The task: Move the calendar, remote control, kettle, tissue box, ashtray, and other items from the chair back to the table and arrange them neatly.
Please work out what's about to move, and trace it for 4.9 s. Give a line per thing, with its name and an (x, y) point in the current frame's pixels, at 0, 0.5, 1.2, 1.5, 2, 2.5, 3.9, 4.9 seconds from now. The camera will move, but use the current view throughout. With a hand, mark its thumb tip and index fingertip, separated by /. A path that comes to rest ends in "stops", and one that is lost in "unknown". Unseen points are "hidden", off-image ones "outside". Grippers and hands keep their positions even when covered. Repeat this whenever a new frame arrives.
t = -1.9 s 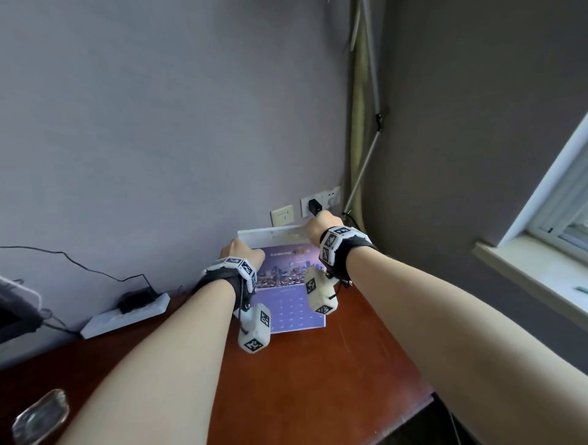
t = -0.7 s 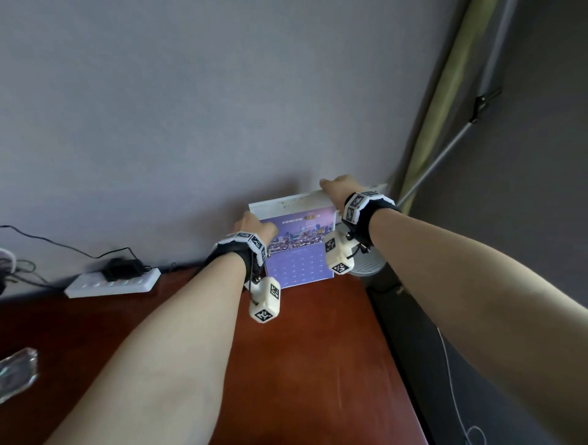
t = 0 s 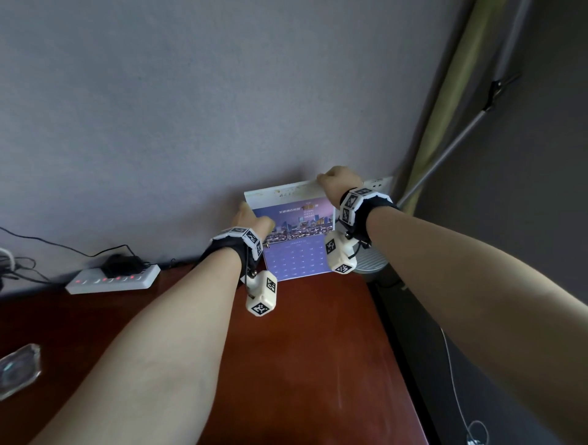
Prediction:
purple desk calendar: (295, 230) (293, 232) (286, 243) stops
left hand: (268, 228)/(255, 214) (263, 230)/(243, 219) outside outside outside outside outside outside
right hand: (322, 178)/(325, 185) (329, 181)/(338, 169) outside/(13, 388) outside outside outside outside outside

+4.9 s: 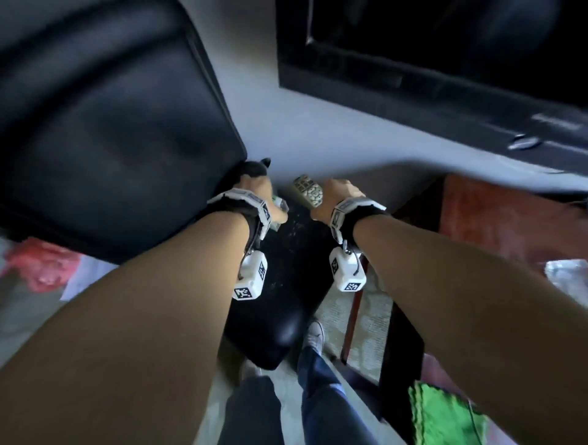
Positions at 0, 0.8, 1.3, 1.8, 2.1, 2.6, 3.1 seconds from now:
grey remote control: (311, 192) outside outside outside outside outside outside
clear holder with green cards: (278, 207) (539, 307) outside outside outside outside hidden
right hand: (315, 213)/(324, 196) outside outside outside outside outside outside

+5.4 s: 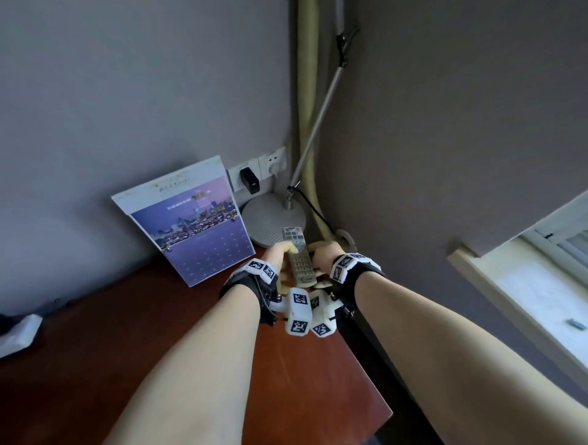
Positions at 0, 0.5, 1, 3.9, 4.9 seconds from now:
grey remote control: (299, 257) (285, 228) (278, 222) hidden hidden
right hand: (313, 259)/(311, 254) (293, 227)/(285, 227) (286, 222)/(278, 222) outside unknown

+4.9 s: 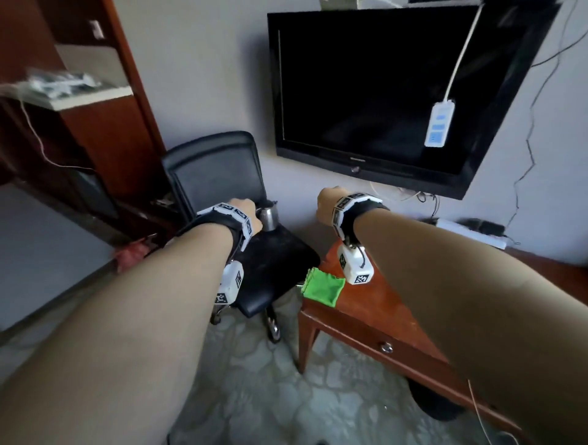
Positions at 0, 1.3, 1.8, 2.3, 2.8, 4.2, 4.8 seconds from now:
steel kettle with black lid: (267, 216) (267, 216) (267, 213) (270, 214) (274, 217) (499, 257) outside
black tissue box: hidden (224, 213) (231, 228) (233, 230) (228, 230) (371, 212) (527, 273)
left hand: (250, 226)/(244, 224) (218, 220)/(215, 219) (237, 240)/(230, 227) (233, 236)/(230, 228) (233, 245)/(228, 227) (368, 244)/(394, 200) (516, 311)/(542, 263)
right hand: (323, 211)/(328, 215) (247, 211)/(251, 214) (245, 214)/(251, 217) (250, 215)/(255, 218) (266, 219)/(269, 220) (472, 259)/(484, 265) outside

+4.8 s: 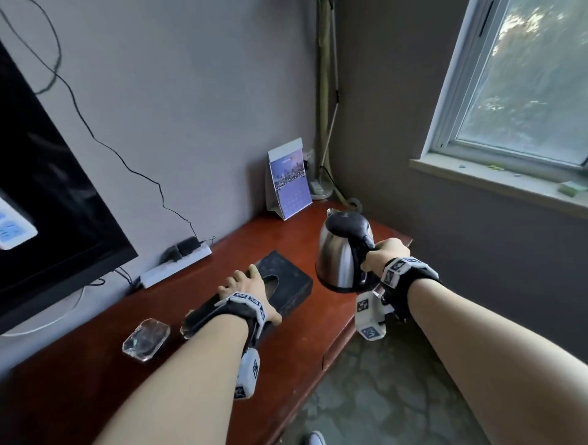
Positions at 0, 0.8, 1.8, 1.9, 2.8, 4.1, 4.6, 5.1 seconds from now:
steel kettle with black lid: (345, 250) (324, 229) (322, 240) (322, 240) (323, 238) (331, 197) stops
black tissue box: (257, 294) (271, 277) (269, 282) (269, 291) stops
left hand: (280, 323)/(251, 264) (288, 293)/(264, 256) (303, 270)/(275, 256) (303, 245)/(283, 245) (309, 213)/(313, 215) (329, 174)/(326, 183) (327, 178)/(326, 183) (308, 200)/(308, 206)
right hand: (365, 264)/(367, 262) (342, 235)/(339, 235) (346, 249)/(343, 244) (345, 250)/(343, 244) (349, 246)/(352, 243) (360, 186)/(356, 184) (359, 188)/(356, 187) (354, 202)/(354, 206)

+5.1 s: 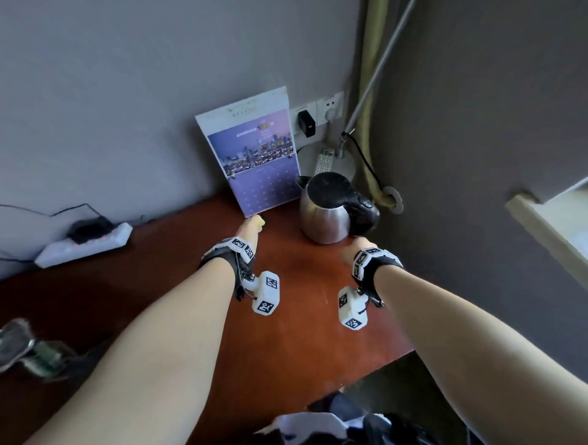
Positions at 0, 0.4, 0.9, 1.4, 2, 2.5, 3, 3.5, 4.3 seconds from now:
clear holder with green cards: (48, 360) (48, 360) (48, 360) (48, 360) (43, 363) (36, 372) (40, 363) (59, 307) (66, 290)
glass ashtray: (13, 342) (13, 342) (13, 342) (13, 342) (13, 342) (13, 342) (20, 342) (21, 312) (28, 293)
left hand: (260, 221)/(264, 226) (119, 301)/(123, 301) (61, 385)/(66, 366) (60, 376)/(75, 372) (30, 400)/(40, 397) outside (17, 369)/(9, 325) (30, 329)/(8, 302) (41, 296)/(7, 284)
right hand: (342, 248)/(346, 249) (204, 301)/(214, 304) (88, 352)/(94, 357) (61, 349)/(71, 353) (40, 355)/(51, 360) (3, 379)/(42, 358) (32, 377)/(49, 350) (56, 314)/(63, 295) (69, 295)/(68, 279)

